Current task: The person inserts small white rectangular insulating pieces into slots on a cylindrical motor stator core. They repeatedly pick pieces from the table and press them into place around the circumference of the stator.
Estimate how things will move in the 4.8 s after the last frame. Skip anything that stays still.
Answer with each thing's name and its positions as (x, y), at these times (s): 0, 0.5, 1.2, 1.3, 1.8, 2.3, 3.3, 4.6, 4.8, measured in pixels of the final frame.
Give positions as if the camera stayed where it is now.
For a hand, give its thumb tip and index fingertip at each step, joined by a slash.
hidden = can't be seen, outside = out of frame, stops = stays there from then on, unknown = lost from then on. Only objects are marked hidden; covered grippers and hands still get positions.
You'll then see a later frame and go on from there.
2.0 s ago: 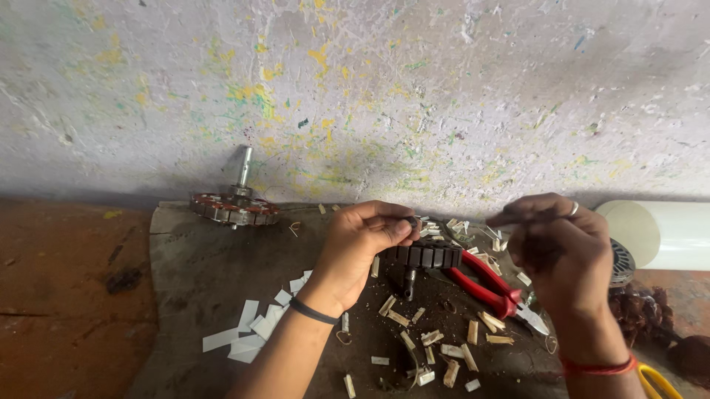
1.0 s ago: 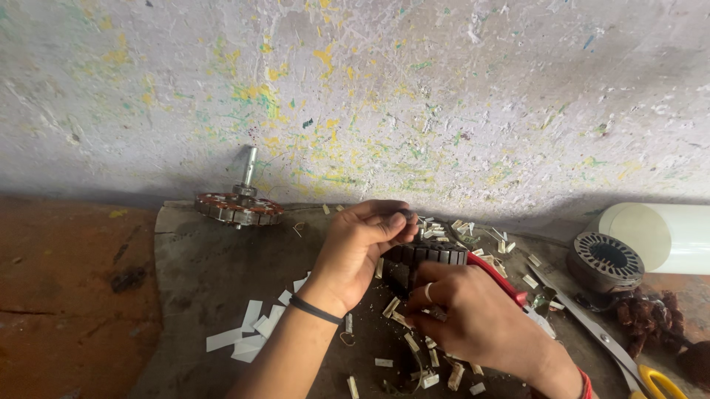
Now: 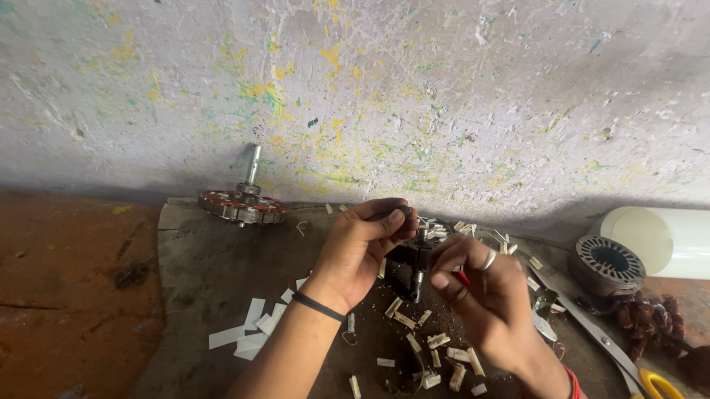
small bundle of dark copper wire: (404, 214) (401, 213) (412, 218) (412, 220) (429, 244) (430, 242) (436, 249) (435, 252) (430, 254)
left hand: (399, 215)/(404, 206) (392, 214)/(398, 205) (410, 225)/(410, 207) (415, 226)/(411, 210) (434, 243)/(431, 233) (434, 243)/(434, 234) (441, 255)/(439, 244) (439, 255)/(436, 245) (427, 255)/(429, 246)
right hand: (438, 278)/(441, 281) (498, 221)/(501, 224) (537, 224)/(517, 233) (534, 211)/(522, 215) (451, 265)/(446, 259) (450, 273)/(447, 263) (452, 262)/(441, 245) (444, 268)/(437, 266) (452, 271)/(449, 266)

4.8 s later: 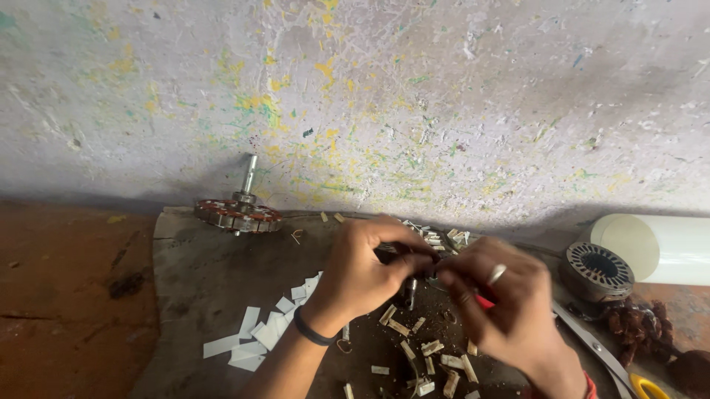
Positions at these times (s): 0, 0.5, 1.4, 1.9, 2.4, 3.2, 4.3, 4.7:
small bundle of dark copper wire: (426, 259) (416, 243) (407, 232) (395, 237) (343, 240) (347, 223) (428, 239) (420, 240)
left hand: (423, 261)/(425, 251) (409, 246)/(408, 233) (398, 236)/(402, 210) (385, 243)/(393, 214) (331, 243)/(329, 217) (344, 230)/(335, 208) (424, 242)/(424, 226) (420, 241)/(423, 227)
right hand: (448, 276)/(445, 272) (414, 291)/(410, 271) (413, 272)/(414, 259) (445, 242)/(439, 240) (408, 286)/(400, 271) (434, 300)/(423, 298) (418, 266)/(434, 211) (434, 272)/(431, 261)

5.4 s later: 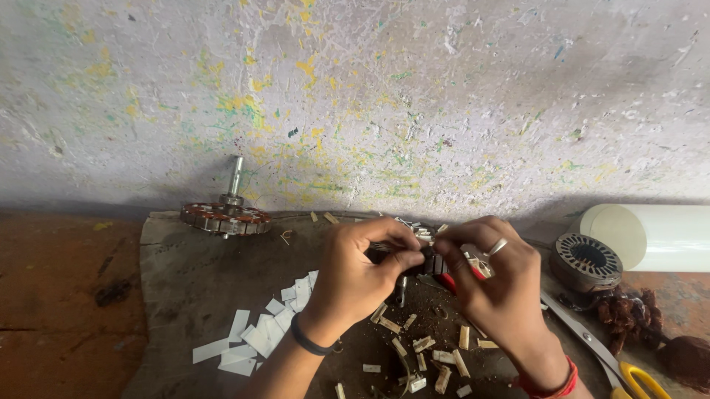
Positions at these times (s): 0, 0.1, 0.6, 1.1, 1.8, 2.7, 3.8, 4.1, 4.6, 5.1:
small bundle of dark copper wire: (420, 254) (425, 254) (425, 256) (425, 256) (418, 265) (407, 246) (402, 240) (393, 238) (366, 246) (329, 263)
left hand: (421, 256)/(417, 252) (424, 256)/(419, 250) (421, 257)/(404, 263) (423, 258)/(401, 265) (415, 265)/(389, 265) (404, 242)/(382, 242) (394, 242)/(374, 234) (384, 240)/(365, 229) (354, 246)/(341, 230) (318, 260)/(308, 237)
right hand: (443, 247)/(443, 237) (436, 242)/(433, 230) (440, 252)/(438, 243) (435, 252)/(427, 250) (434, 260)/(433, 255) (422, 287)/(415, 261) (422, 253)/(424, 237) (430, 255)/(430, 252) (406, 283)/(399, 263) (433, 278)/(429, 267)

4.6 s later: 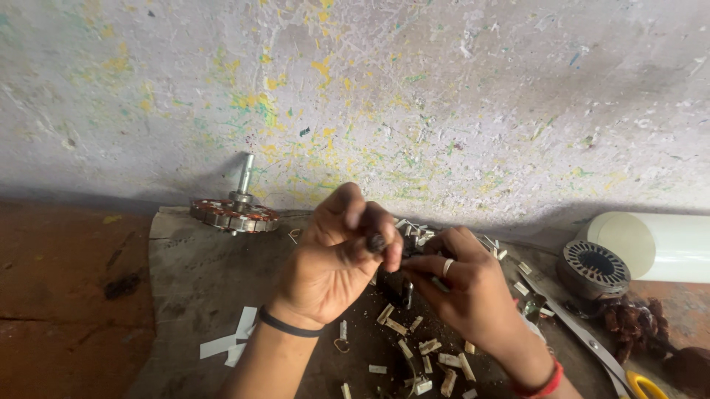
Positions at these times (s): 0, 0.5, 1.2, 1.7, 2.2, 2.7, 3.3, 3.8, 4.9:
small bundle of dark copper wire: (375, 243) (338, 259) (320, 313) (280, 334) (308, 288) (332, 249) (414, 228) (422, 232) (428, 241)
left hand: (364, 243)/(350, 226) (328, 256)/(317, 233) (308, 306)/(301, 274) (269, 307)/(271, 290) (279, 369)/(289, 345) (326, 251)/(311, 230) (411, 233)/(401, 227) (417, 239)/(414, 222) (432, 247)/(439, 223)
right hand: (412, 282)/(405, 262) (438, 278)/(434, 266) (405, 265)/(413, 250) (411, 309)/(398, 285) (425, 227)/(430, 224) (432, 302)/(417, 306) (423, 270)/(435, 220) (432, 251)/(430, 234) (449, 251)/(442, 233)

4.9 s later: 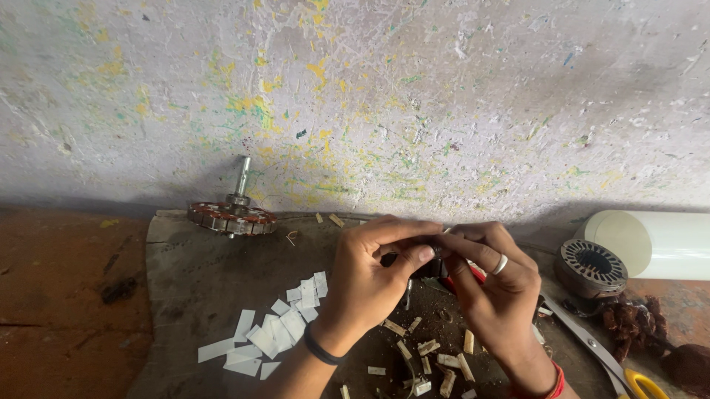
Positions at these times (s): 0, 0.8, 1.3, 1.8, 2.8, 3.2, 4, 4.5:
small bundle of dark copper wire: (427, 245) (413, 236) (435, 255) (436, 263) (416, 231) (420, 234) (433, 258) (432, 259)
left hand: (432, 251)/(439, 227) (410, 235)/(412, 227) (436, 257)/(438, 247) (431, 264)/(433, 254) (415, 235)/(416, 221) (415, 236)/(415, 227) (432, 262)/(434, 248) (424, 260)/(431, 249)
right hand: (448, 255)/(441, 237) (428, 274)/(423, 260) (445, 252)/(443, 236) (447, 255)/(449, 245) (436, 309)/(421, 279) (423, 278)/(417, 264) (453, 242)/(454, 233) (464, 243)/(458, 239)

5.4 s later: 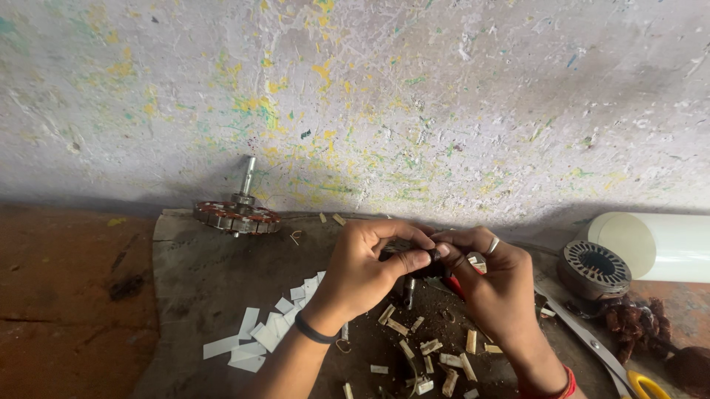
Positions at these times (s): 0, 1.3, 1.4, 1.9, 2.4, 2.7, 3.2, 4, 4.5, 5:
small bundle of dark copper wire: (433, 254) (428, 255) (430, 259) (412, 253) (424, 248) (408, 247) (405, 263) (356, 292) (296, 354) (365, 262)
left hand: (429, 263)/(431, 251) (424, 261)/(429, 239) (426, 265)/(430, 241) (402, 256)/(400, 237) (415, 252)/(408, 239) (398, 251)/(389, 235) (396, 265)/(383, 246) (347, 286)/(331, 271) (287, 267)/(278, 312) (358, 258)/(367, 229)
right hand: (442, 251)/(439, 241) (435, 272)/(431, 257) (433, 289)/(431, 274) (423, 264)/(424, 254) (443, 234)/(449, 225) (440, 248)/(439, 240) (422, 287)/(422, 273) (441, 264)/(435, 260) (405, 265)/(406, 251) (420, 263)/(418, 254)

